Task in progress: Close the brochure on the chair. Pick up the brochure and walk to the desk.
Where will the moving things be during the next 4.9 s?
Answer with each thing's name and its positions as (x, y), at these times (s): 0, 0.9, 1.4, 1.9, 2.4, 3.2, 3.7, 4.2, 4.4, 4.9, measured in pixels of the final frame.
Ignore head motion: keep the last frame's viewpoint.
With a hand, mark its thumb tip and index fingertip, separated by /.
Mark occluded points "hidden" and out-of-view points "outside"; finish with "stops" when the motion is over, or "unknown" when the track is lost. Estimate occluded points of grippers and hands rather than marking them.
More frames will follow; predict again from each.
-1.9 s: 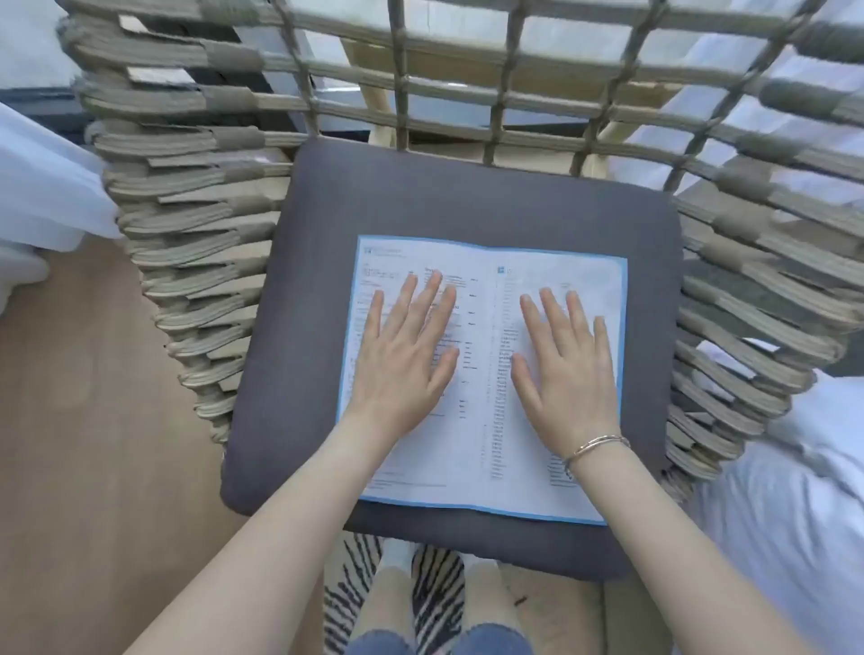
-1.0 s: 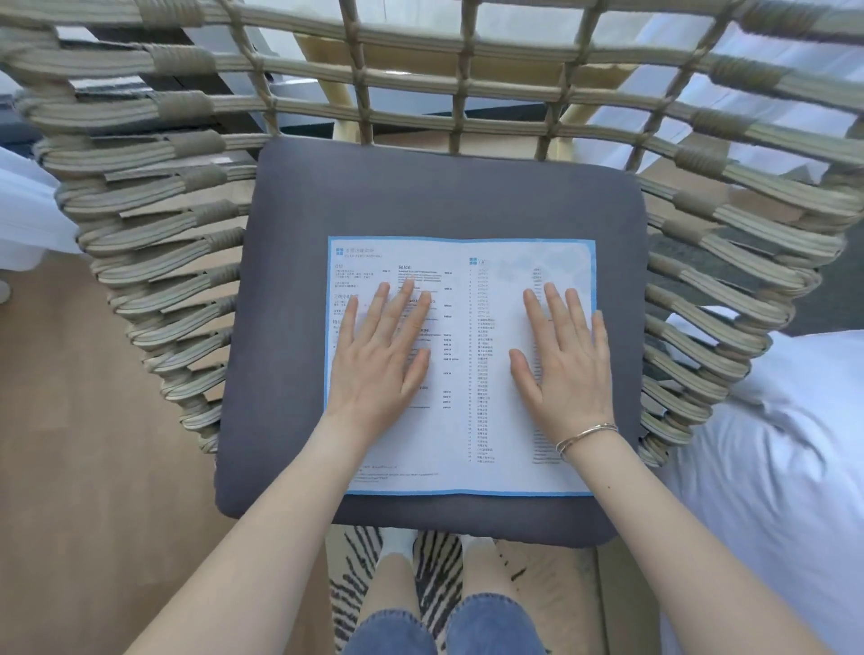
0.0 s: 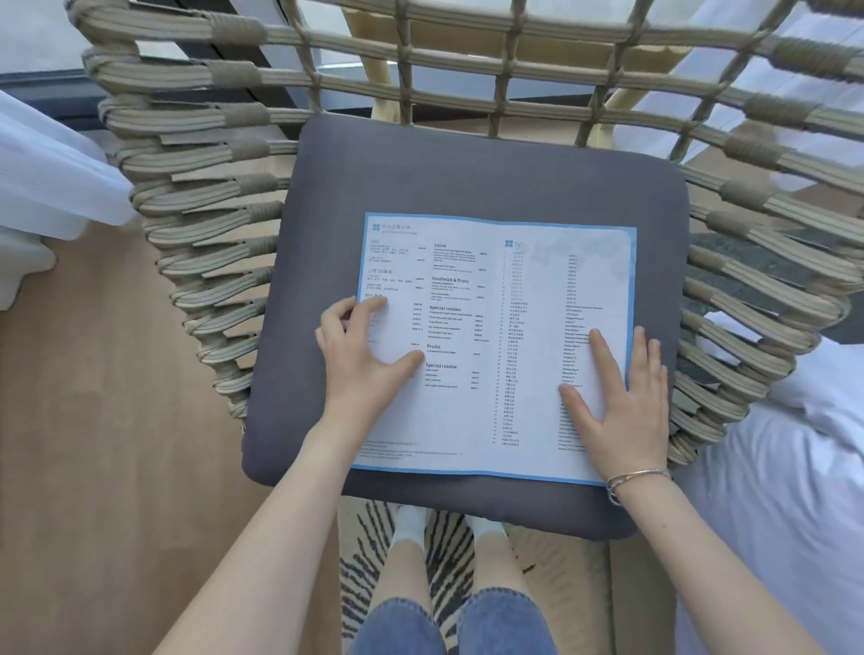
white brochure with blue border: (493, 346) (494, 341) (548, 345) (524, 346) stops
left hand: (417, 354)/(388, 303) (448, 336)/(449, 257) (579, 345)/(570, 289) (511, 362)/(510, 317) (512, 353)/(507, 308) (510, 276)/(506, 233) (498, 275)/(495, 228) (502, 399)/(502, 352) (498, 398)/(499, 352) (462, 406)/(455, 354)
right hand: (569, 383)/(599, 332) (555, 374)/(573, 329) (645, 360)/(654, 316) (567, 376)/(578, 331) (576, 366)/(585, 320) (536, 273)/(549, 231) (558, 275)/(579, 233) (518, 397)/(528, 352) (514, 397)/(526, 352) (542, 414)/(559, 363)

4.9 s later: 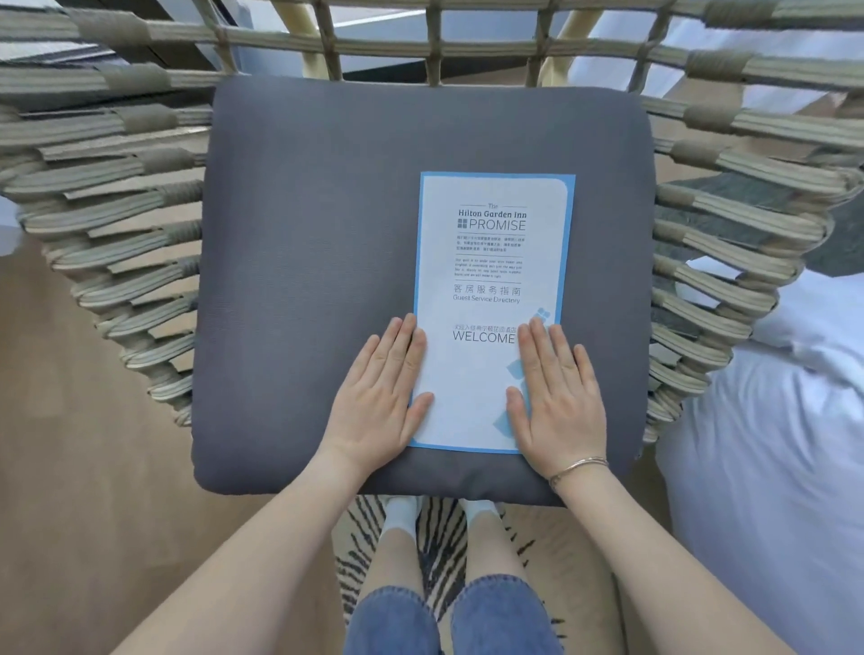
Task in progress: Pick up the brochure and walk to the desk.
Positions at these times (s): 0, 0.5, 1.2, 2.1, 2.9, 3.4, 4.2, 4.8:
white brochure with blue border: (487, 311) (489, 315) (493, 332) hidden hidden hidden hidden hidden
left hand: (426, 385)/(414, 329) (412, 310)/(385, 245) (438, 342)/(443, 271) unknown
right hand: (513, 384)/(526, 327) (557, 332)/(593, 271) (542, 342)/(570, 274) unknown

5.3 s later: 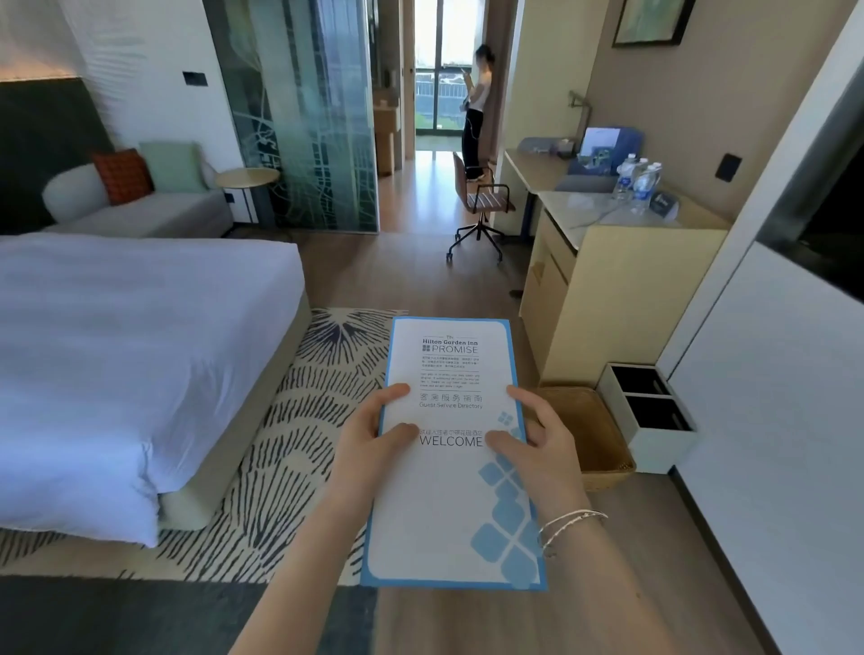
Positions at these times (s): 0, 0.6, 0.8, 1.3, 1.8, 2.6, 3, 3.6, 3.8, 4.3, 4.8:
white brochure with blue border: (452, 440) (467, 289) (468, 257) (450, 213) (461, 184) (463, 154) (461, 137) (473, 126) (480, 127) (492, 129) (505, 136)
left hand: (410, 430)/(407, 392) (446, 282)/(443, 267) (451, 250)/(446, 239) (437, 210)/(435, 199) (450, 183)/(448, 175) (454, 154)/(453, 148) (454, 135)/(453, 131) (467, 124)/(467, 121) (475, 126)/(476, 121) (489, 126)/(495, 123) (505, 134)/(513, 129)
right hand: (486, 440)/(505, 395) (484, 286)/(491, 266) (483, 255)/(488, 239) (461, 213)/(465, 201) (468, 183)/(473, 173) (469, 154)/(472, 147) (467, 137)/(470, 131) (478, 128)/(482, 121) (485, 128)/(490, 121) (495, 133)/(503, 127) (506, 140)/(514, 134)

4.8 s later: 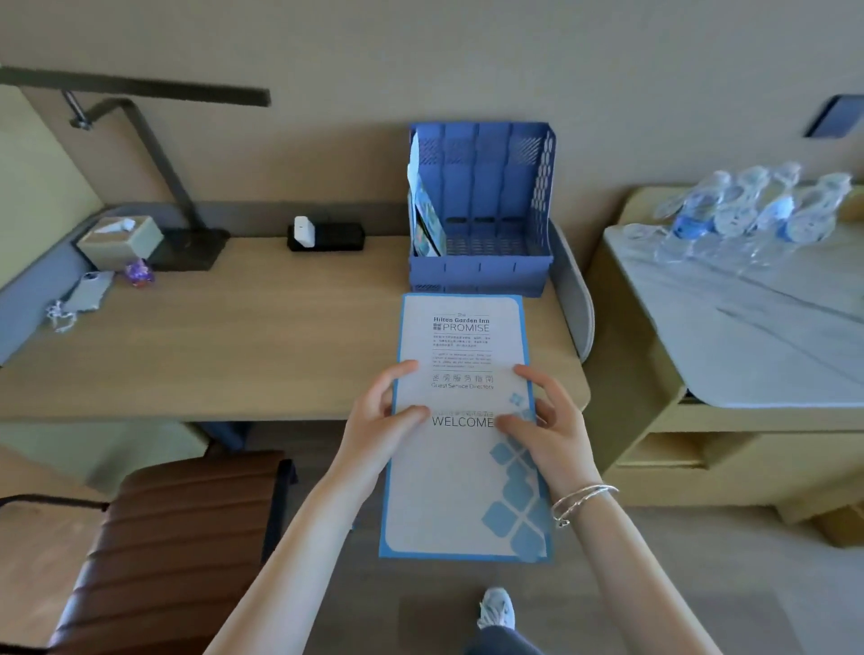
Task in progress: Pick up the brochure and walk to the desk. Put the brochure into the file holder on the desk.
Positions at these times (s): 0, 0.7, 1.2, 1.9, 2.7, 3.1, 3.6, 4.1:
white brochure with blue border: (464, 420) (523, 333) (493, 240) (470, 175) (442, 199) (433, 209) (424, 209) (424, 207)
left hand: (427, 413)/(422, 366) (492, 331)/(488, 297) (466, 241)/(467, 210) (453, 191)/(450, 156) (447, 228)/(442, 193) (444, 237)/(432, 211) stops
right hand: (496, 424)/(510, 374) (546, 334)/(553, 302) (513, 246)/(521, 218) (487, 182)/(486, 148) (460, 215)/(446, 176) (454, 229)/(440, 186) (446, 226)/(433, 185) (446, 226)/(435, 187)

